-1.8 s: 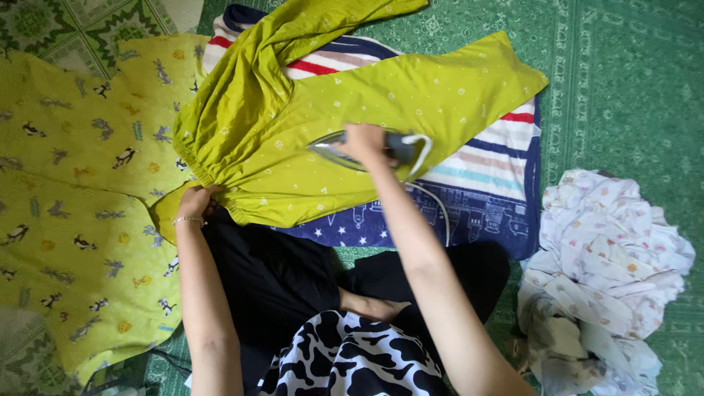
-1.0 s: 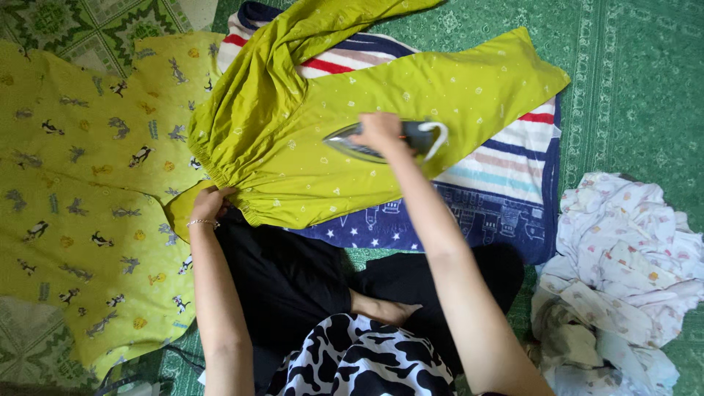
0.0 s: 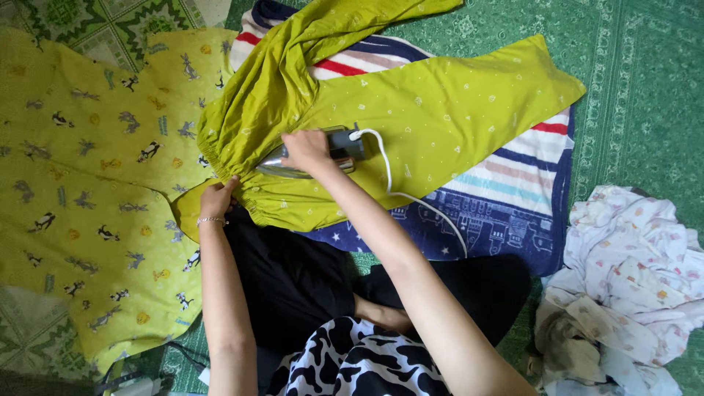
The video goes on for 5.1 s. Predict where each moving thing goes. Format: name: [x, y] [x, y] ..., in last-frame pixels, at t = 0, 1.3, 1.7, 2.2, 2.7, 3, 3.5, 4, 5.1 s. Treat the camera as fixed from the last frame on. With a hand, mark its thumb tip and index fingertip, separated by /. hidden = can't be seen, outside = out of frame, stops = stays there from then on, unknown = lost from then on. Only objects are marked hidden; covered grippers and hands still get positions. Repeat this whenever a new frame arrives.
grey electric iron: [316, 154] [349, 194] [370, 194] [447, 176] [444, 173] [443, 172] [443, 172] [443, 174] [420, 186]
lime green patterned pants: [319, 114] [324, 119] [319, 121] [326, 127] [329, 123] [329, 126] [330, 128] [328, 127] [329, 122]
left hand: [237, 177]/[234, 193] [249, 198]/[237, 202] [251, 203]/[236, 199] [280, 194]/[277, 196] [320, 209]/[322, 204] [328, 208]/[330, 198] [324, 206]/[326, 199] [330, 241]/[332, 237] [279, 216]/[249, 183]
right hand: [284, 163]/[291, 148] [314, 203]/[328, 190] [340, 199]/[354, 185] [418, 162]/[432, 152] [418, 156]/[434, 149] [420, 155]/[436, 149] [419, 155]/[435, 149] [415, 163]/[429, 149] [392, 188]/[402, 174]

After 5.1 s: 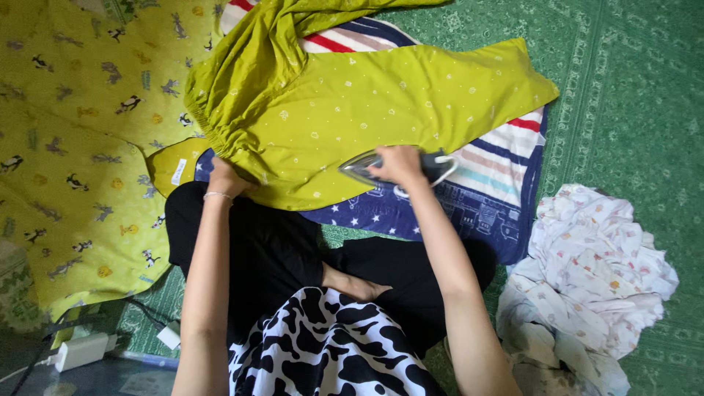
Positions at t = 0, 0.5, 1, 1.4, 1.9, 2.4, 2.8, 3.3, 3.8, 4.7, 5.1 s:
grey electric iron: [396, 169] [354, 182] [338, 186] [378, 176] [320, 182] [377, 174] [423, 169] [333, 176] [412, 160] [531, 187] [510, 207]
lime green patterned pants: [313, 101] [309, 102] [316, 101] [310, 102] [312, 102] [313, 101] [313, 99] [316, 95] [323, 93] [340, 114] [327, 127]
left hand: [255, 190]/[228, 153] [251, 188]/[224, 160] [247, 181]/[258, 178] [250, 187]/[238, 170] [249, 176]/[226, 170] [239, 176]/[222, 151] [255, 163]/[250, 138] [249, 160]/[246, 141] [303, 178]/[309, 158] [348, 198]/[359, 189] [279, 201]/[290, 190]
right hand: [370, 169]/[380, 157] [328, 190]/[335, 172] [308, 199]/[317, 185] [350, 174]/[363, 160] [290, 192]/[298, 176] [347, 171]/[364, 159] [398, 155]/[413, 147] [300, 192]/[310, 178] [382, 154]/[395, 143] [528, 172]/[543, 165] [479, 182]/[505, 165]

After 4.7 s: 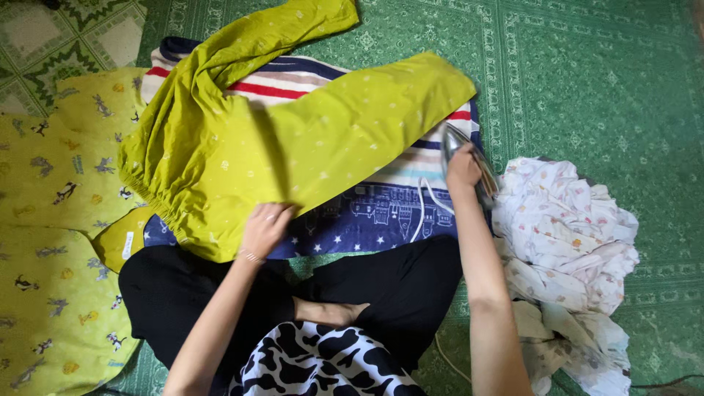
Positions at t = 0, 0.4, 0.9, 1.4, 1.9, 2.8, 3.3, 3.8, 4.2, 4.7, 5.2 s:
grey electric iron: [466, 163] [455, 187] [441, 186] stops
lime green patterned pants: [253, 143] [240, 157] [240, 158] [198, 207] [200, 254] [216, 230] [222, 226] [233, 224] [238, 218] [252, 227] [241, 222]
left hand: [285, 218]/[292, 206] [212, 237]/[218, 223] [226, 233]/[225, 217] [76, 249]/[69, 242] [59, 381]/[68, 344] [214, 286]/[212, 274] [253, 197]/[254, 178] [265, 230]/[270, 213] [248, 267]/[253, 230] [180, 193]/[171, 170] [110, 198]/[112, 195]
right hand: [461, 150]/[473, 140] [423, 171]/[440, 150] [348, 197]/[333, 166] [362, 229]/[357, 226] [259, 157]/[253, 165] [286, 172]/[283, 174] [311, 106]/[299, 95] [364, 97]/[383, 76] [413, 141]/[420, 134] [394, 113]/[403, 102] [406, 101]/[406, 105]

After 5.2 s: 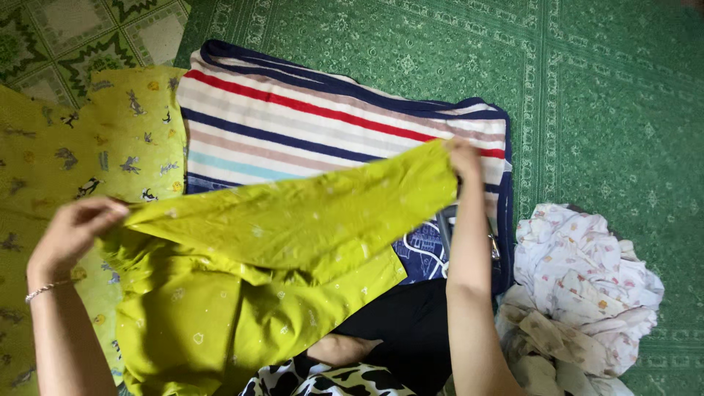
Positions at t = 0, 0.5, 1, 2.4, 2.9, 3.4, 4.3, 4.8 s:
lime green patterned pants: [264, 253] [264, 252] [264, 254] [274, 236] [260, 242] [236, 313] [228, 254] [241, 219]
left hand: [136, 218]/[138, 212] [174, 244]/[171, 222] [131, 224]/[123, 217] [273, 281]/[272, 250] [307, 335]/[308, 316] [223, 367]/[244, 345] [274, 334]/[279, 299] [269, 241]/[274, 233]
right hand: [445, 143]/[444, 146] [472, 179]/[478, 165] [521, 183]/[525, 170] [394, 198]/[393, 194] [373, 239]/[392, 218] [379, 327]/[377, 319] [357, 232]/[374, 222] [409, 192]/[405, 182]

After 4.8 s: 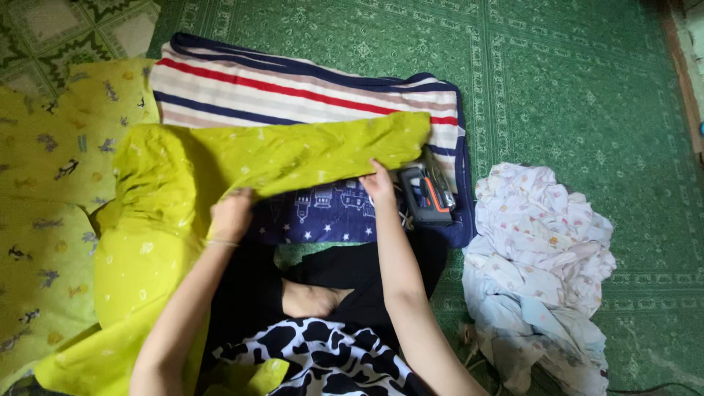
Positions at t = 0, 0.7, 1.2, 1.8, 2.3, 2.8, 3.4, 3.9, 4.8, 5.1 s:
lime green patterned pants: [215, 181] [192, 175] [187, 174] [186, 180] [181, 180] [206, 185] [218, 202] [210, 167] [235, 185] [242, 177]
left hand: [242, 202]/[246, 194] [134, 198]/[138, 185] [140, 196]/[145, 182] [145, 199]/[150, 187] [141, 197]/[144, 182] [180, 226]/[198, 200] [196, 163]/[197, 154] [115, 85]/[105, 88] [241, 227]/[238, 224] [208, 129]/[210, 114]
right hand: [370, 153]/[367, 147] [363, 177]/[367, 188] [342, 137]/[338, 133] [318, 174]/[325, 149] [396, 121]/[395, 115] [551, 115]/[552, 117] [418, 81]/[424, 72] [500, 104]/[512, 95] [359, 183]/[358, 181] [403, 121]/[399, 109]

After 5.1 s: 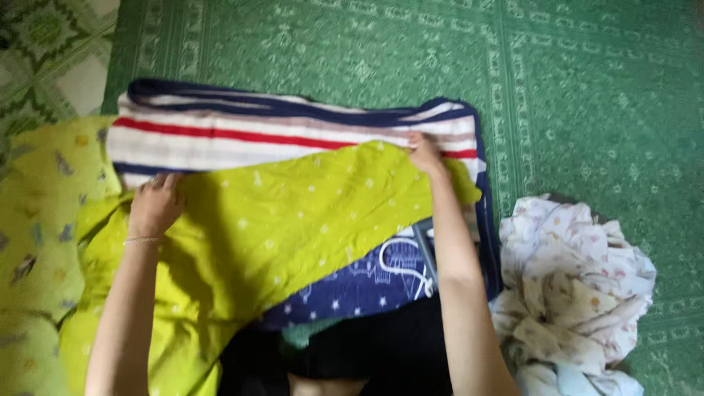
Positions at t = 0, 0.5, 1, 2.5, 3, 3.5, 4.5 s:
lime green patterned pants: [231, 253] [243, 244] [246, 245] [253, 226] [254, 230] [261, 226] [258, 225]
left hand: [180, 199]/[179, 179] [184, 188]/[187, 166] [178, 191]/[181, 179] [326, 258]/[332, 253] [325, 264]/[331, 258] [335, 265]/[334, 263] [200, 181]/[189, 176]
right hand: [412, 153]/[406, 138] [414, 185]/[407, 177] [443, 177]/[443, 169] [450, 126]/[478, 132] [458, 135]/[476, 133] [474, 110]/[483, 114] [488, 184]/[493, 180]

